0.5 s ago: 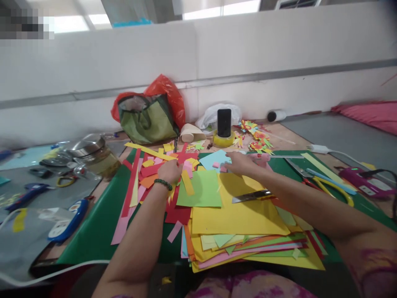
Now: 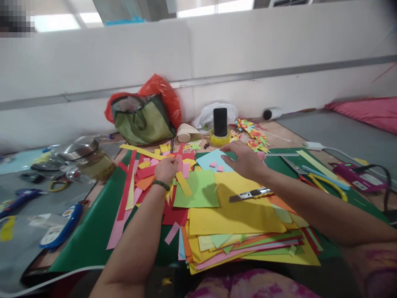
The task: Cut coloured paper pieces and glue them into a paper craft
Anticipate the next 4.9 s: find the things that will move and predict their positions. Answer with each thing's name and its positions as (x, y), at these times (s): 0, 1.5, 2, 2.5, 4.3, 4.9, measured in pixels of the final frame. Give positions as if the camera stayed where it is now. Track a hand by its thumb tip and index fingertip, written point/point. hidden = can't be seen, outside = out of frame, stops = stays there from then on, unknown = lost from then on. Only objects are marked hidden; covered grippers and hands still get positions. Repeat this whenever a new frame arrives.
pink hot glue gun: hidden (258, 157) (252, 180) (241, 184) (257, 155) (258, 153)
small pink paper piece: hidden (217, 190) (218, 192) (217, 192) (214, 172) (220, 173)
left hand: (178, 160)/(178, 166) (215, 191)/(211, 194) (215, 192)/(212, 195) (218, 192)/(212, 196) (215, 171)/(208, 172) (222, 177)/(219, 179)
right hand: (222, 155)/(220, 153) (246, 160)/(250, 163) (244, 193)/(234, 184) (234, 195)/(231, 192) (257, 165)/(264, 169) (223, 177)/(226, 181)

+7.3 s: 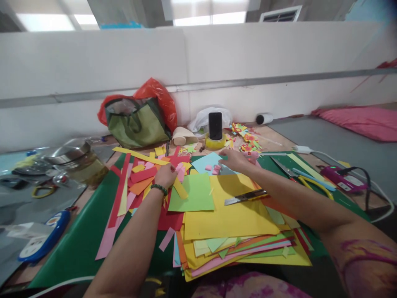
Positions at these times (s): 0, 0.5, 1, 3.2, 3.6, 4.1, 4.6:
pink hot glue gun: (251, 156) (251, 156) (251, 156) (231, 184) (231, 183) (231, 184) (261, 152)
small pink paper piece: (180, 170) (179, 164) (216, 174) (209, 195) (209, 194) (209, 195) (209, 190)
left hand: (176, 171)/(175, 171) (177, 159)/(179, 159) (216, 178)/(212, 181) (207, 195)/(202, 197) (208, 196)/(202, 197) (208, 196)/(202, 198) (210, 192)/(202, 194)
right hand: (219, 160)/(219, 156) (218, 157)/(218, 162) (215, 175)/(214, 168) (227, 199)/(244, 199) (226, 199)/(243, 200) (226, 198)/(240, 198) (249, 163)/(265, 170)

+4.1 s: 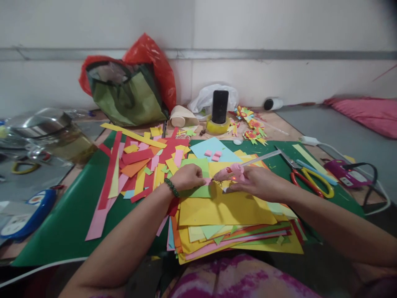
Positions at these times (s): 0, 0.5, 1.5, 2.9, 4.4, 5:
pink hot glue gun: (233, 172) (274, 139) (259, 141) stops
small pink paper piece: (207, 181) (208, 177) (212, 161) (219, 167) (232, 146) (225, 157)
left hand: (206, 182)/(199, 184) (208, 179)/(200, 181) (216, 164)/(207, 166) (221, 172)/(218, 179) (201, 153)/(201, 156) (183, 154)/(175, 153)
right hand: (226, 187)/(240, 187) (257, 151)/(272, 159) (240, 167)/(236, 165) (218, 169)/(227, 166) (229, 143)/(235, 135) (227, 149)/(229, 142)

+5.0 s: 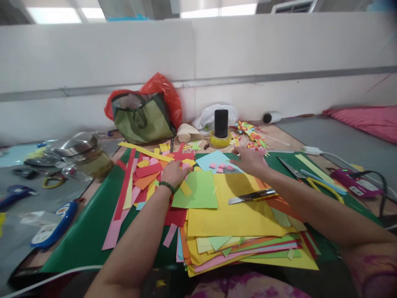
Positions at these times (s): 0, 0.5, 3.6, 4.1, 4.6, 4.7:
pink hot glue gun: (260, 153) hidden (235, 185) (243, 174) (262, 151) (260, 154)
small pink paper piece: hidden hidden (213, 192) (212, 191) (203, 168) (203, 165)
left hand: (190, 167)/(183, 166) (174, 156)/(176, 158) (209, 193)/(204, 196) (209, 193)/(204, 196) (207, 165)/(203, 168) (207, 165)/(203, 166)
right hand: (231, 161)/(232, 155) (231, 159)/(231, 157) (230, 198)/(253, 203) (239, 188)/(246, 187) (254, 155)/(260, 163) (252, 158)/(262, 166)

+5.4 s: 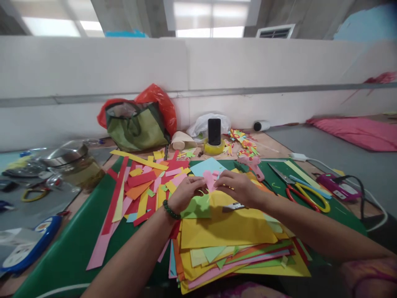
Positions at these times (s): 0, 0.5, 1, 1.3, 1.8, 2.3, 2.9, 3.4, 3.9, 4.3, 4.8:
small pink paper piece: (210, 180) (213, 182) (213, 186) (213, 187) (214, 186) (214, 186) (228, 175) stops
left hand: (211, 181)/(207, 189) (214, 186)/(215, 193) (216, 187)/(218, 194) (218, 188)/(220, 195) (219, 191)/(217, 197) (216, 191)/(218, 195) (183, 170)/(184, 171) (168, 169)/(171, 166) (181, 178)/(177, 181) (169, 170)/(172, 170) (175, 177)/(170, 175)
right hand: (217, 185)/(213, 189) (211, 183)/(220, 186) (211, 186)/(220, 183) (213, 188)/(217, 178) (212, 185)/(217, 179) (210, 186)/(214, 179) (226, 173)/(226, 168) (234, 159)/(233, 159) (235, 178)/(233, 181) (233, 182)/(230, 185) (244, 173)/(240, 173)

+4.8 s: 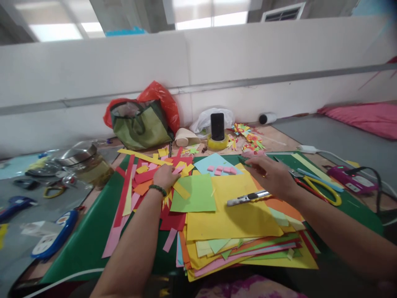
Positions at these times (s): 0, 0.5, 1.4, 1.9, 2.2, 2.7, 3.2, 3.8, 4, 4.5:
small pink paper piece: (233, 171) (233, 171) (233, 171) (233, 171) (233, 171) (228, 171) (231, 170) (229, 167) (228, 166) (227, 164)
left hand: (179, 173)/(175, 172) (174, 171)/(174, 170) (198, 179)/(199, 178) (200, 181)/(201, 178) (201, 183)/(197, 177) (212, 171)/(215, 167) (211, 167)/(214, 162) (212, 159)/(213, 159) (210, 160)/(211, 162) (226, 153)/(225, 157)

